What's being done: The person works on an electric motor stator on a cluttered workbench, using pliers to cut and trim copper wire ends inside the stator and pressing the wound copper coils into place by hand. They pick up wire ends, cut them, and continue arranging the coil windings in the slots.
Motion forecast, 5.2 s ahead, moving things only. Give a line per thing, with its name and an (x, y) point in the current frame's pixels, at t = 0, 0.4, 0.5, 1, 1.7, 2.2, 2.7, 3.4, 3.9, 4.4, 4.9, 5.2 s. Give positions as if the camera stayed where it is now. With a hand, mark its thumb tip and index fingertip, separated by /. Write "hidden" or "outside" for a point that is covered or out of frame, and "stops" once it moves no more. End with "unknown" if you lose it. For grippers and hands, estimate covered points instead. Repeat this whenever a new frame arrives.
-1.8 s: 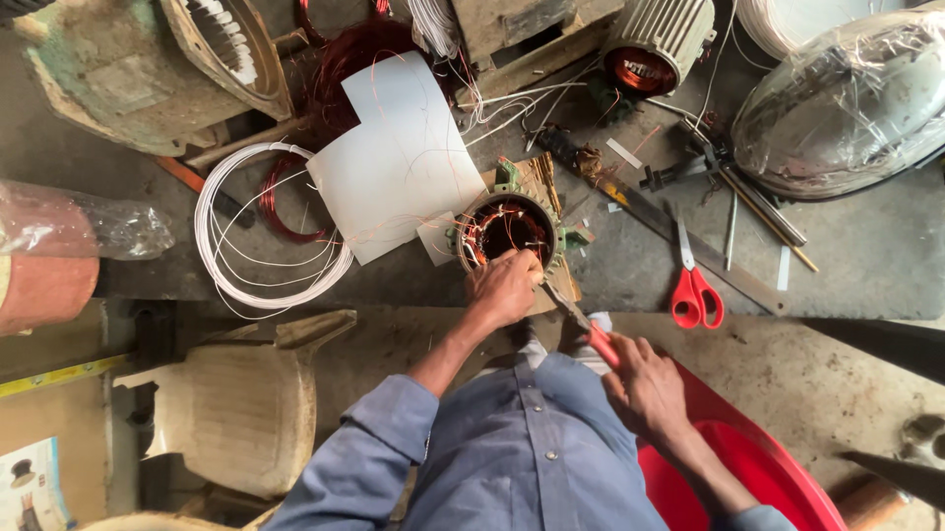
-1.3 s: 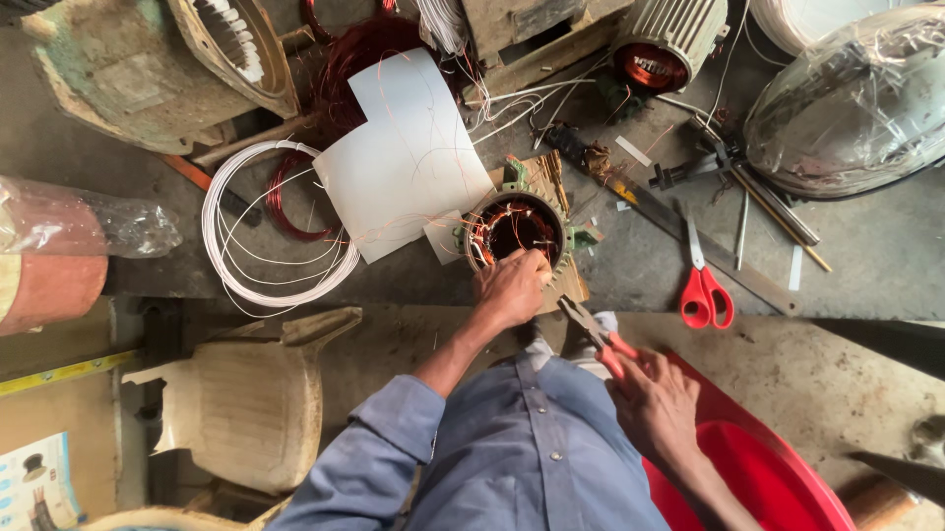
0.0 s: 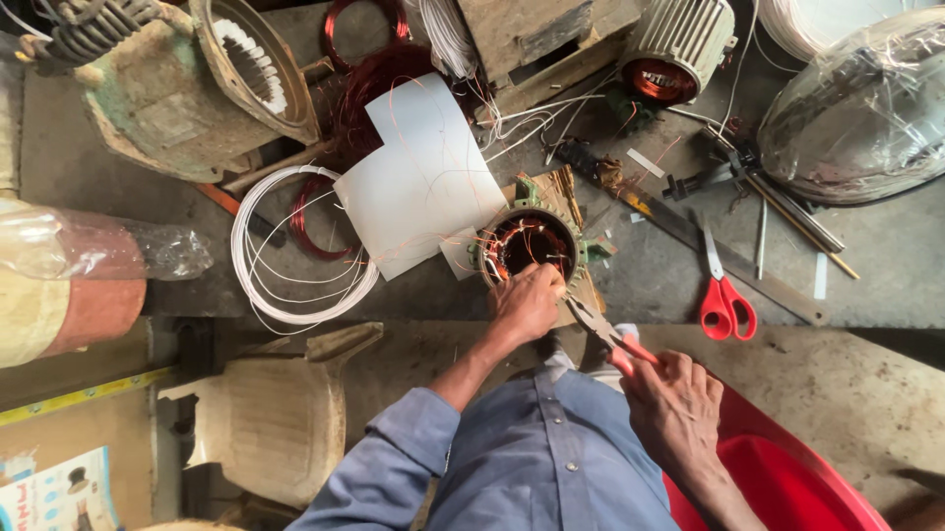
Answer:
red-handled pliers: (611, 339) (615, 376) (622, 364) (611, 370) (587, 312) (570, 311) (567, 310) (567, 311) (601, 337) (609, 332) (664, 344) (644, 350)
left hand: (560, 288)/(556, 288) (563, 289)/(558, 287) (562, 288)/(558, 288) (562, 287)/(557, 288) (547, 281)/(561, 289) (547, 274)/(552, 280) (543, 278)/(549, 285) stops
right hand: (626, 388)/(632, 357) (629, 399)/(609, 392) (626, 405)/(634, 374) (636, 385)/(622, 402) (579, 355)/(590, 322) (564, 352)/(577, 320) (564, 346)/(574, 320) (561, 341)/(576, 339) (603, 374)/(615, 346) (626, 369)/(635, 357) (649, 372)/(636, 367) (642, 391)/(644, 361)

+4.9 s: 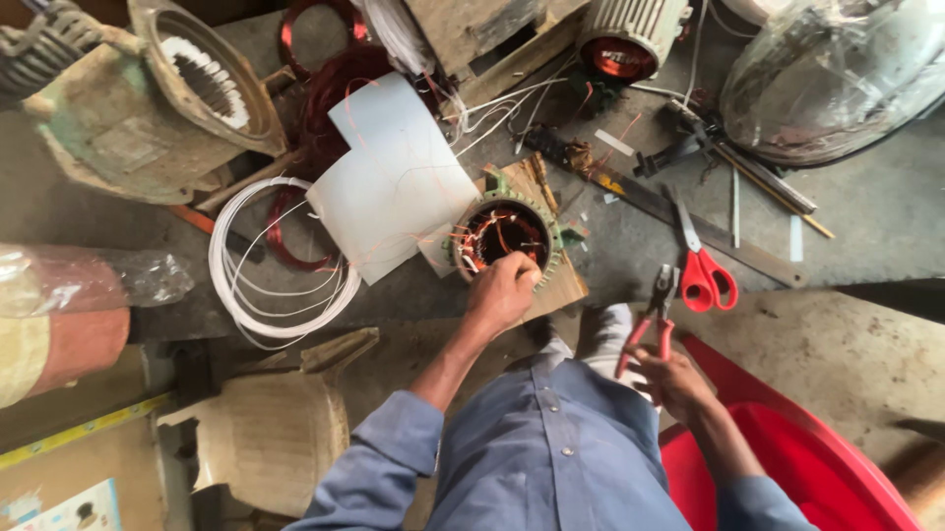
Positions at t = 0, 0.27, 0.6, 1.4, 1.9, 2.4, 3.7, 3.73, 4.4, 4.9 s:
red-handled pliers: (654, 322) (635, 329) (600, 310) (607, 328) (600, 315) (590, 344) (601, 327) (600, 323) (607, 333) (677, 231)
left hand: (535, 271)/(533, 271) (532, 272)/(527, 272) (533, 273)/(528, 274) (529, 275)/(525, 276) (529, 272)/(524, 275) (529, 277)/(526, 276) (533, 277)/(533, 276) (533, 277)/(532, 277) (541, 276)/(541, 274) (533, 292)/(529, 272)
right hand: (642, 351)/(629, 347) (636, 370)/(636, 340) (633, 341)/(620, 317) (612, 372)/(606, 340) (624, 344)/(615, 325) (606, 359)/(601, 378) (618, 369)/(620, 337) (616, 364)/(618, 335) (639, 344)/(612, 347) (662, 271)/(665, 245)

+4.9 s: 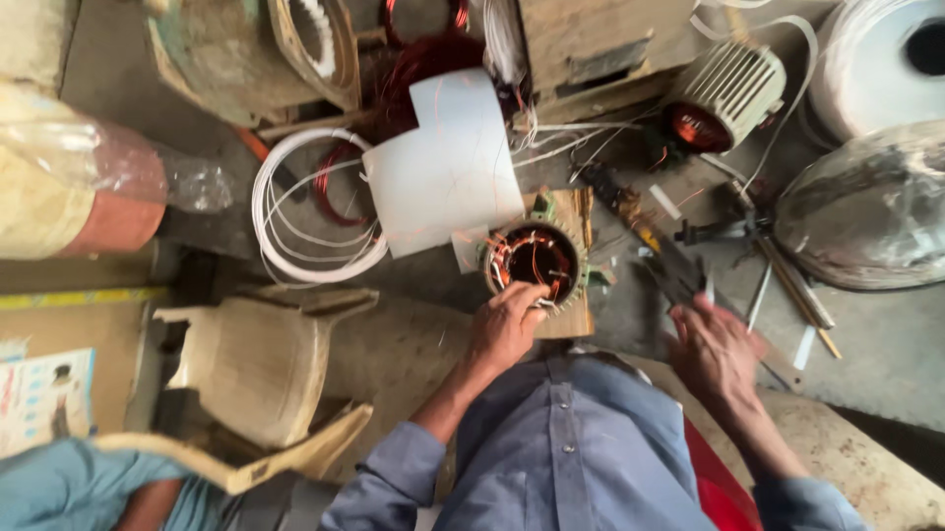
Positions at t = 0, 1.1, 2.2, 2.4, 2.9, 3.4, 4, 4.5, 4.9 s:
left hand: (541, 313)/(543, 293) (551, 306)/(547, 299) (551, 302)/(548, 291) (556, 299)/(555, 290) (571, 279)/(559, 285) (538, 305)/(542, 290) (514, 298)/(538, 298) (530, 300)/(537, 288) (513, 319)/(495, 292)
right hand: (666, 332)/(678, 308) (568, 300)/(565, 291) (583, 265)/(574, 260) (586, 261)/(577, 256) (582, 266)/(575, 256) (570, 290)/(556, 286) (560, 291)/(565, 285) (576, 300)/(575, 294) (600, 309)/(611, 253)

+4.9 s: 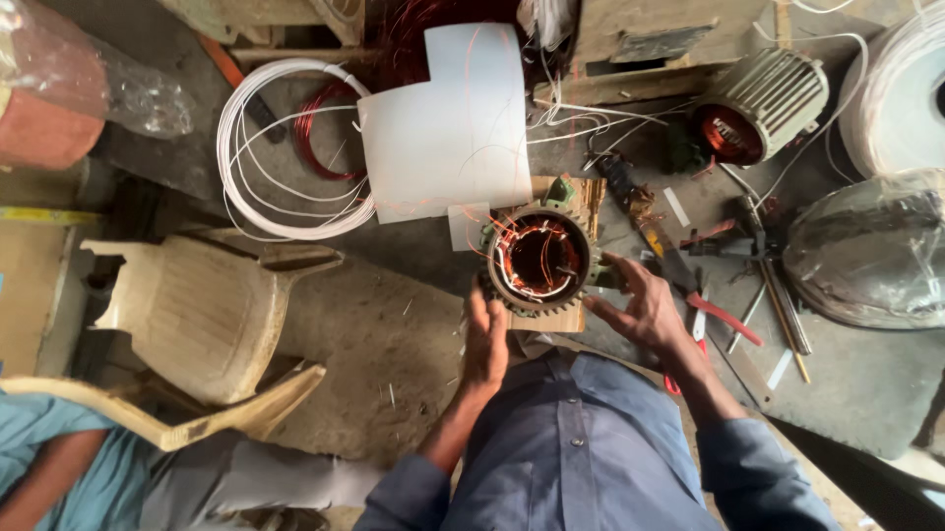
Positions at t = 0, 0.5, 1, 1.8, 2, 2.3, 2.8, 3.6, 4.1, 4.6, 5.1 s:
left hand: (497, 304)/(479, 273) (511, 200)/(508, 182) (539, 321)/(541, 317) (546, 252)/(538, 255) (475, 205)/(479, 214) (474, 203)/(473, 214) (541, 326)/(550, 305) (530, 341)/(532, 341) (554, 373)/(561, 332) (599, 376)/(613, 362) (611, 382)/(616, 362)
right hand: (587, 305)/(605, 249) (549, 383)/(552, 321) (587, 343)/(589, 319) (599, 340)/(603, 326) (599, 320)/(604, 299) (587, 290)/(582, 268) (589, 279)/(585, 257) (583, 282)/(576, 268) (663, 352)/(649, 345) (747, 363)/(760, 313) (550, 309)/(580, 283)

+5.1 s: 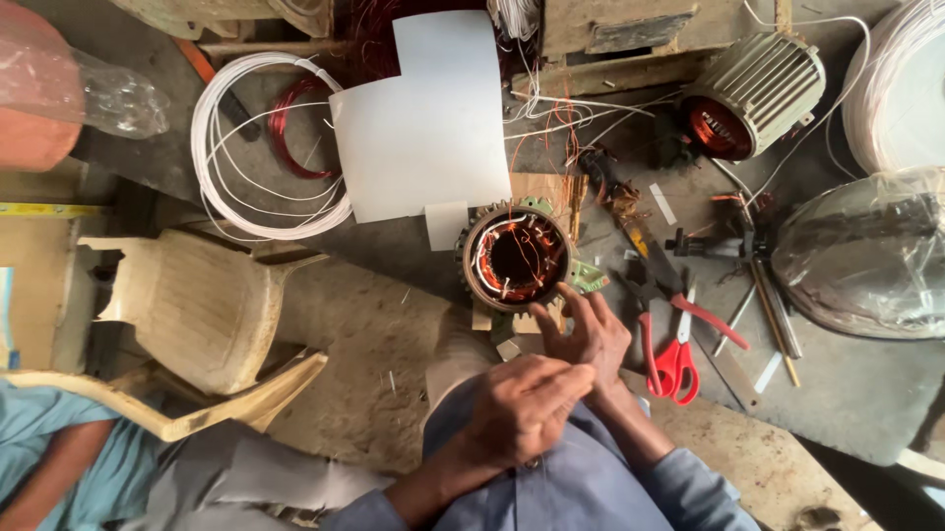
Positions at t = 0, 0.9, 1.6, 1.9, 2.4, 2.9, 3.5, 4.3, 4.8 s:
red-handled pliers: (664, 304) (664, 304) (664, 304) (664, 304) (656, 303) (593, 356) (528, 351) (529, 349) (538, 345)
left hand: (583, 390)/(588, 371) (552, 281)/(552, 274) (536, 259)/(535, 237) (508, 253)/(506, 250) (499, 253)/(494, 251) (490, 260)/(481, 259) (483, 271)/(474, 269) (493, 292)/(499, 291) (482, 284)/(477, 286)
right hand: (534, 308)/(565, 281) (553, 279)/(561, 280) (537, 258)/(536, 248) (520, 255)/(537, 254) (636, 297)/(663, 273) (589, 383)/(574, 366) (529, 357)/(510, 354) (524, 362)/(509, 358) (538, 375)/(520, 356)

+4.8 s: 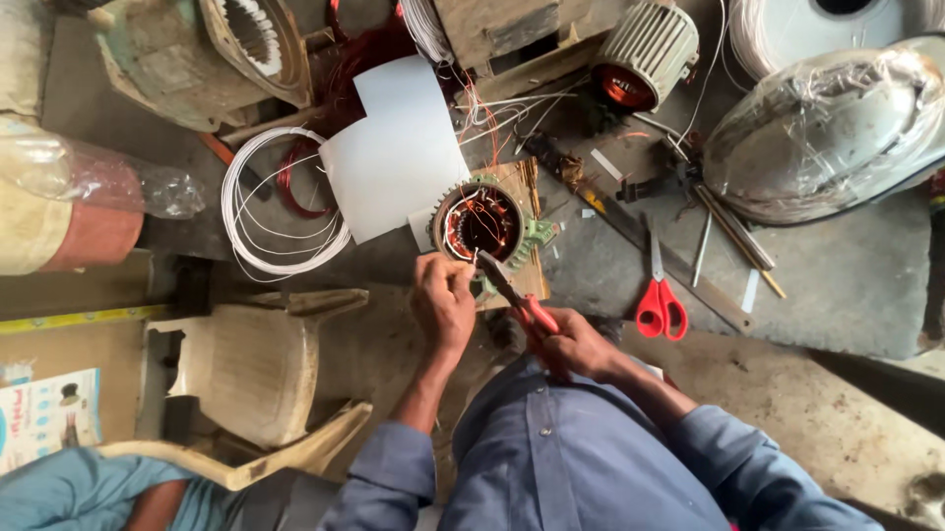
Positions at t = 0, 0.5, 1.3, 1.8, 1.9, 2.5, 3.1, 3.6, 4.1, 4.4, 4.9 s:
red-handled pliers: (523, 305) (642, 323) (632, 242) stops
short piece of copper wire: (472, 264) (410, 316) (502, 315) (567, 314) (576, 316) (623, 332) (620, 334) (589, 306) (580, 291) (574, 289) (582, 284)
left hand: (469, 268)/(464, 271) (461, 330)/(457, 333) (471, 402)/(474, 391) (557, 317)/(558, 304) (562, 320)/(562, 312) (617, 344)/(621, 346) (610, 333)/(611, 328) (580, 312)/(583, 306) (556, 299)/(564, 292) (561, 292)/(561, 287) (571, 290)/(571, 282)
right hand: (546, 351)/(525, 337) (644, 345)/(642, 337) (595, 190)/(588, 183) (585, 324)/(584, 310) (592, 327)/(589, 312) (647, 349)/(617, 327) (632, 331)/(626, 338) (609, 328)/(593, 302) (599, 303)/(598, 273) (589, 302)/(588, 287) (597, 307)/(603, 280)

